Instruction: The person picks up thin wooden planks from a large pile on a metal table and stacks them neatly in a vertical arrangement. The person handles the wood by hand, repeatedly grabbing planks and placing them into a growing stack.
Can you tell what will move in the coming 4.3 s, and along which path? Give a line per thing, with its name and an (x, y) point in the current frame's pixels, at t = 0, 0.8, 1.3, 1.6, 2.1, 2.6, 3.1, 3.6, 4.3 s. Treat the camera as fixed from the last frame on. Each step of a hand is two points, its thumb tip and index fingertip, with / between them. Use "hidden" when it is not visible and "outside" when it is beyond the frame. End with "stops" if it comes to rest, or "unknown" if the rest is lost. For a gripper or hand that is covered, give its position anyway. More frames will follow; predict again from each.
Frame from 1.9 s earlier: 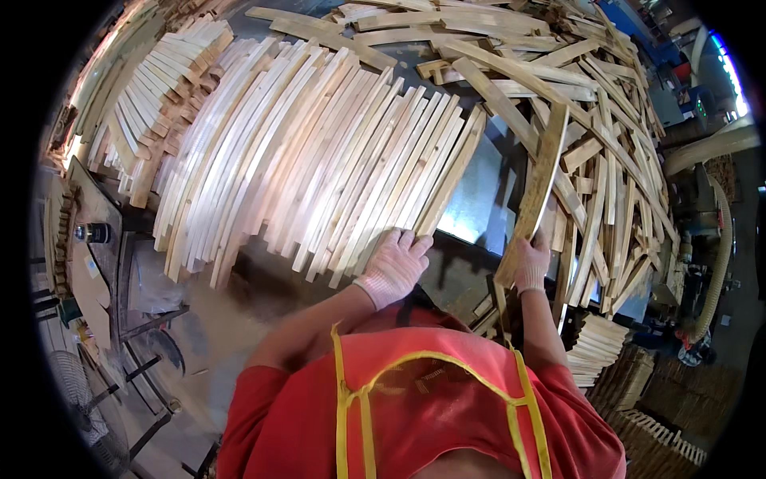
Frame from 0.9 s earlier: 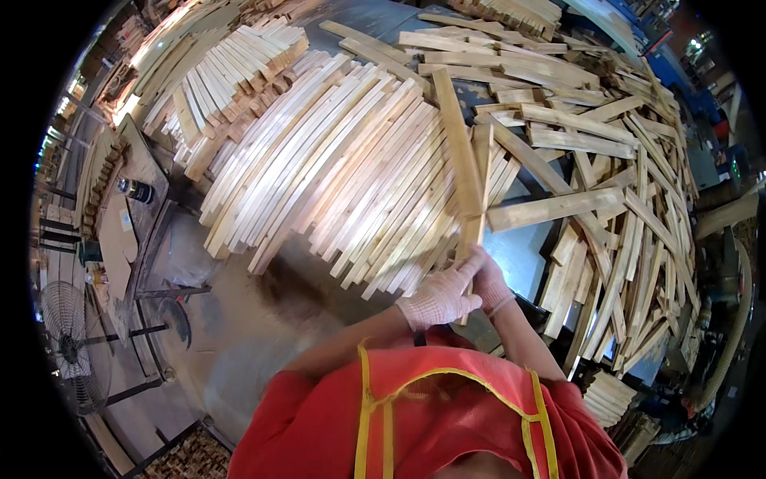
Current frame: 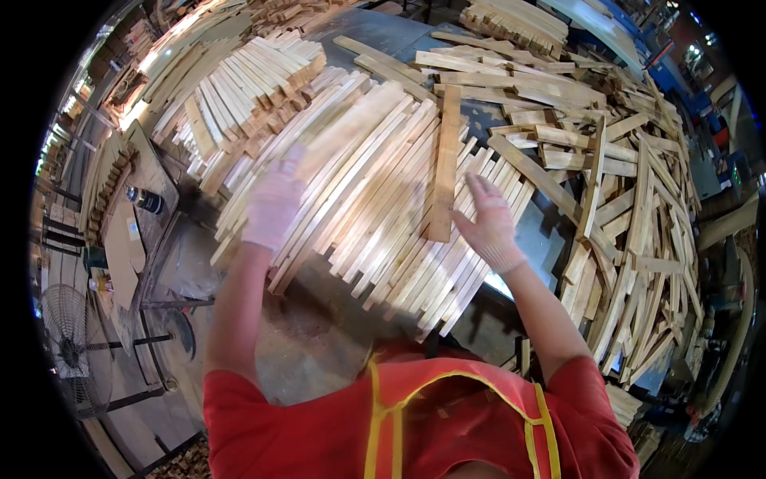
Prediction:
tan wooden plank: (445, 164) (534, 298) (492, 264) (522, 275) (538, 238) hidden hidden hidden hidden
bundle of pale wooden planks: (473, 245) (473, 245) (473, 245) (509, 263) (524, 232) (551, 155) (410, 206) (385, 183) (385, 183)
left hand: (297, 188)/(301, 156) (347, 318)/(341, 293) (407, 324)/(411, 327) (464, 345)/(463, 327) (524, 236)/(504, 205) (499, 152)/(497, 103) (377, 223)/(383, 194) (377, 229)/(382, 196) (338, 224)/(335, 188)
right hand: (452, 215)/(466, 173) (525, 367)/(539, 336) (482, 287)/(491, 271) (511, 267)/(526, 254) (528, 226)/(524, 223) (530, 148)/(529, 131) (427, 215)/(432, 208) (547, 230)/(559, 202) (624, 267)/(624, 256)

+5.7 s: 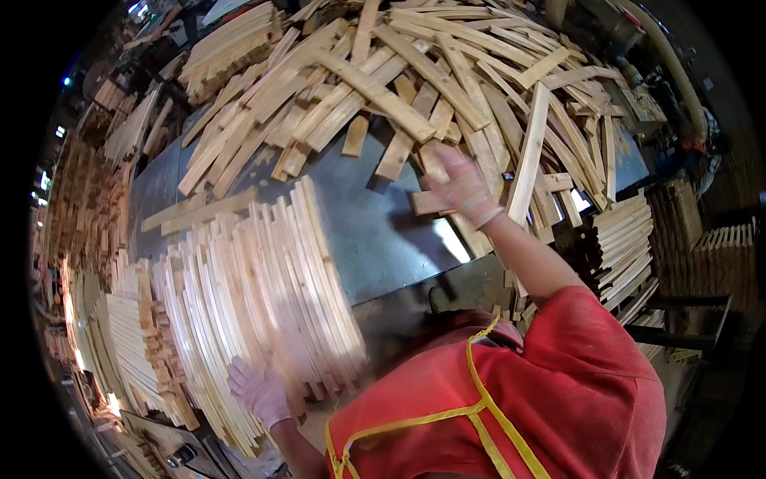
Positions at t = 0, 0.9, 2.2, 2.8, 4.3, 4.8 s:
pair of pale wooden planks: hidden (378, 235) (342, 238) (342, 238) hidden hidden
pale wooden plank: hidden hidden hidden (494, 182) (327, 299) (339, 257)
tan wooden plank: hidden hidden hidden (347, 68) (347, 68) (341, 89)
left hand: (266, 368)/(234, 360) (390, 259)/(369, 244) (408, 165)/(406, 172) (448, 190)/(433, 188) (362, 296)/(340, 271) (266, 357)/(229, 349)
right hand: (425, 182)/(431, 149) (398, 254)/(381, 215) (554, 209)/(532, 209) (524, 184)/(518, 177) (430, 246)/(408, 235) (327, 130)/(329, 97)

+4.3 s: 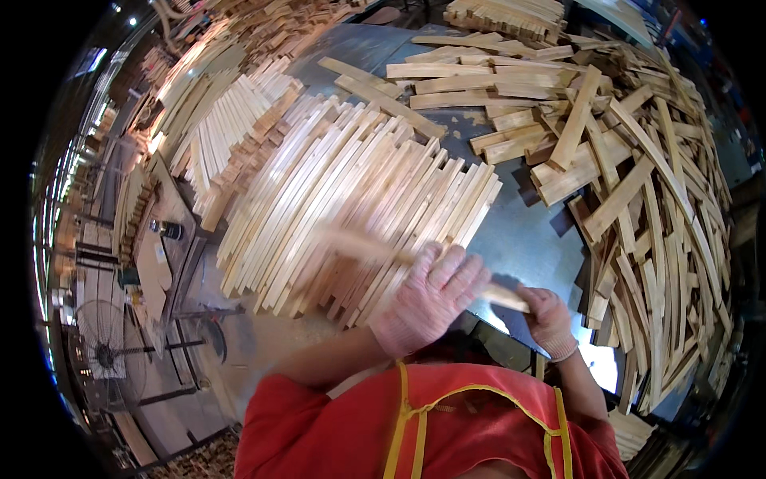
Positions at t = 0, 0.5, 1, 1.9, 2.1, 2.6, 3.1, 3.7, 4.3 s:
pale wooden plank: (419, 261) (461, 246) (461, 246) hidden hidden hidden hidden hidden hidden
tan wooden plank: (576, 116) (563, 127) (544, 211) (463, 244) (463, 244) (463, 244) (463, 244) hidden hidden
pale wooden plank: hidden (607, 111) (607, 111) (511, 139) (506, 140) (512, 263) (485, 251) stops
flat wooden plank: hidden hidden (621, 190) (621, 190) (621, 190) (621, 190) (621, 190) (606, 240) (484, 250)
left hand: (459, 295)/(466, 263) (328, 247)/(309, 213) (450, 284)/(444, 251) (442, 298)/(447, 265) (442, 296)/(447, 266) (452, 292)/(454, 265) (456, 298)/(468, 268) (456, 296)/(470, 270) (473, 299)/(475, 270)
right hand: (526, 310)/(523, 287) (544, 154)/(566, 133) (528, 279)/(529, 251) (507, 187)/(522, 160) (504, 174)/(519, 153) (492, 313)/(503, 290) (535, 228)/(536, 231) (596, 289)/(589, 276) (485, 306)/(482, 289)

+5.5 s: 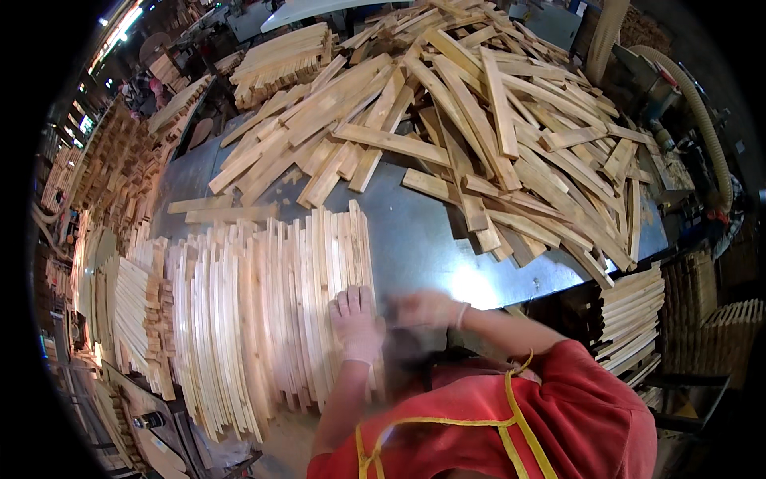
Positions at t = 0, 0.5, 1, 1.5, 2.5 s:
long tan wooden plank: (463, 120) (456, 115) (444, 199) (384, 276) (380, 273)
left hand: (380, 318)/(361, 288) (378, 321)/(364, 294) (380, 318)/(364, 289) (392, 310)/(374, 282) (402, 315)/(385, 285)
right hand: (408, 316)/(400, 299) (470, 137)/(487, 112) (442, 232)/(449, 206) (436, 233)/(436, 222) (428, 303)/(424, 291)

